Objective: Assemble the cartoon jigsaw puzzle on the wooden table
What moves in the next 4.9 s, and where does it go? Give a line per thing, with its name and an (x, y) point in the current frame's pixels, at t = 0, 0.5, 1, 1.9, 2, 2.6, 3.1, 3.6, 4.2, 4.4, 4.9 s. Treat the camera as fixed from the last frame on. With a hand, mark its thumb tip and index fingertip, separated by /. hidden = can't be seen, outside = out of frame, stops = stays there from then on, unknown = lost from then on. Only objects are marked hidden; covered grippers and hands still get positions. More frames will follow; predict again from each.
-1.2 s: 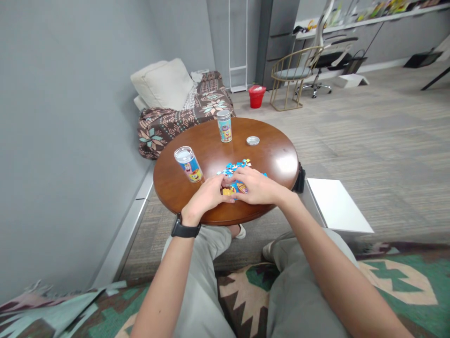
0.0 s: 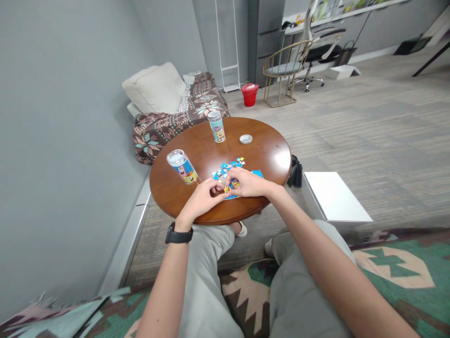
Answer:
left hand: (229, 195)/(224, 194) (227, 193)/(226, 196) (225, 191)/(225, 195) (224, 195)/(224, 196) (225, 196)/(225, 196) (227, 195)/(224, 192) (216, 185)/(216, 185) (221, 194)/(221, 193) (221, 191)/(220, 190) (219, 188)/(220, 186) (228, 194)/(229, 189)
right hand: (226, 195)/(228, 188) (231, 188)/(230, 187) (229, 188)/(229, 188) (224, 181)/(231, 179) (225, 181)/(230, 178) (228, 183)/(228, 181) (228, 182)/(228, 183) (233, 179)/(228, 182) (234, 181)/(227, 182) (236, 181)/(230, 182) (235, 187)/(226, 187)

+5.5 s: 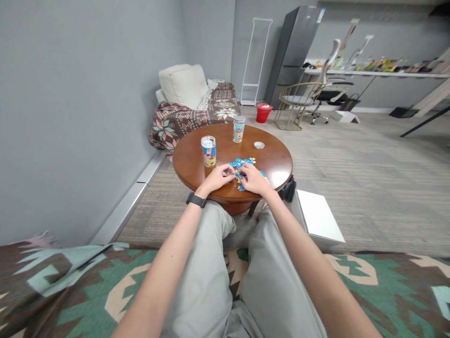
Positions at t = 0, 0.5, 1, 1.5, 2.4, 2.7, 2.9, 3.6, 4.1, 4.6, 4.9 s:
left hand: (235, 177)/(234, 176) (231, 173)/(230, 172) (229, 173)/(230, 173) (235, 178)/(237, 176) (240, 184)/(242, 175) (241, 184)/(240, 175) (241, 184)/(240, 177) (231, 174)/(231, 174) (241, 173)/(241, 177) (243, 175)/(240, 179) (238, 172)/(236, 177)
right hand: (243, 177)/(237, 177) (237, 176)/(238, 179) (241, 171)/(242, 172) (249, 172)/(243, 172) (241, 182)/(243, 177) (241, 183)/(243, 177) (241, 183)/(244, 176) stops

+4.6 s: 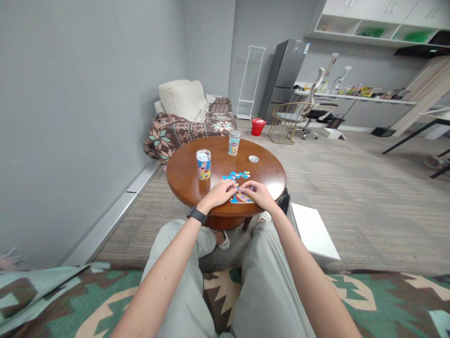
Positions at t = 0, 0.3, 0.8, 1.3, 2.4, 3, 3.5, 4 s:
left hand: (237, 189)/(235, 193) (233, 186)/(231, 191) (228, 185)/(229, 188) (237, 199)/(235, 196) (238, 193)/(233, 194) (231, 185)/(229, 185) (226, 192)/(229, 195) (227, 193)/(229, 198)
right hand: (240, 190)/(240, 190) (243, 188)/(242, 189) (240, 187)/(239, 186) (239, 200)/(238, 195) (237, 198)/(238, 198) (240, 190)/(238, 194) (243, 183)/(239, 184) (240, 199)/(239, 197)

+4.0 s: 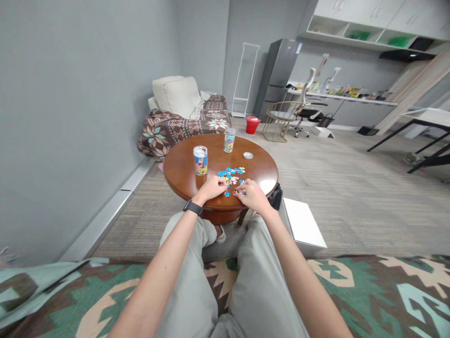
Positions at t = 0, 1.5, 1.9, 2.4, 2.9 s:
blue jigsaw pieces cluster: hidden (229, 174) (246, 183) (244, 181) (248, 177)
left hand: (223, 188)/(225, 192) (224, 175)/(225, 175) (237, 189)/(239, 187) (236, 189)/(235, 184) (241, 179)/(240, 178)
right hand: (235, 193)/(234, 191) (235, 176)/(228, 174) (243, 187)/(242, 180) (241, 185)/(236, 179) (242, 180)/(241, 176)

